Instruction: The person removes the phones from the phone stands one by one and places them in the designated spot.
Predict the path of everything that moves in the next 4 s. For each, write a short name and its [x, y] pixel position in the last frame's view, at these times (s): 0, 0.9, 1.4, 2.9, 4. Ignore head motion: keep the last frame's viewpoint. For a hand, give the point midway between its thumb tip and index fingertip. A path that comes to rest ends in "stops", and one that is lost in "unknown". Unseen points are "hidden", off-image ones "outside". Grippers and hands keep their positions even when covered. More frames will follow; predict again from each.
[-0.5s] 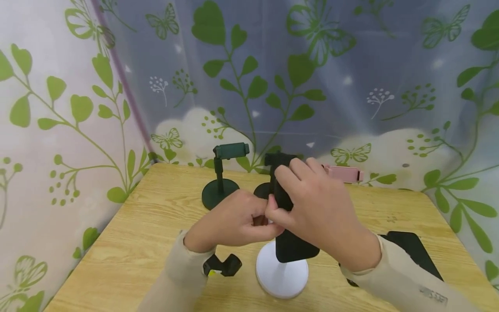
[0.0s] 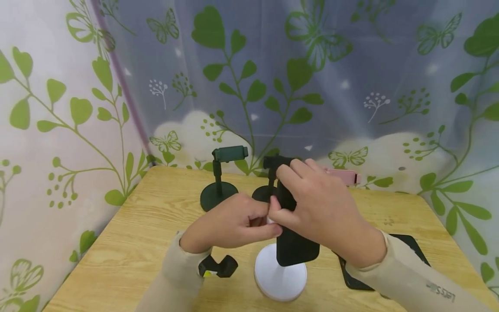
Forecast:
black smartphone: [296, 220] [301, 224] [298, 228] [309, 240] hidden
white phone stand: [275, 257] [277, 257] [275, 255] [286, 247] [288, 246]
left hand: [266, 228] [267, 222] [268, 221] [272, 222] [275, 219]
right hand: [284, 192] [289, 192] [290, 193] [301, 193] [418, 224]

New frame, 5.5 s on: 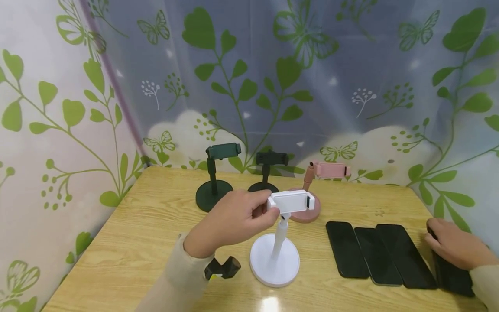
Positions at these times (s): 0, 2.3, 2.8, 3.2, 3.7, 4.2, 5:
black smartphone: [451, 264] [439, 257] stops
white phone stand: [280, 236] [281, 237] [281, 235] [283, 234] [287, 233] [288, 231] [361, 235]
left hand: [269, 211] [270, 214] [272, 208] [274, 207] [278, 205] [278, 205] [277, 195]

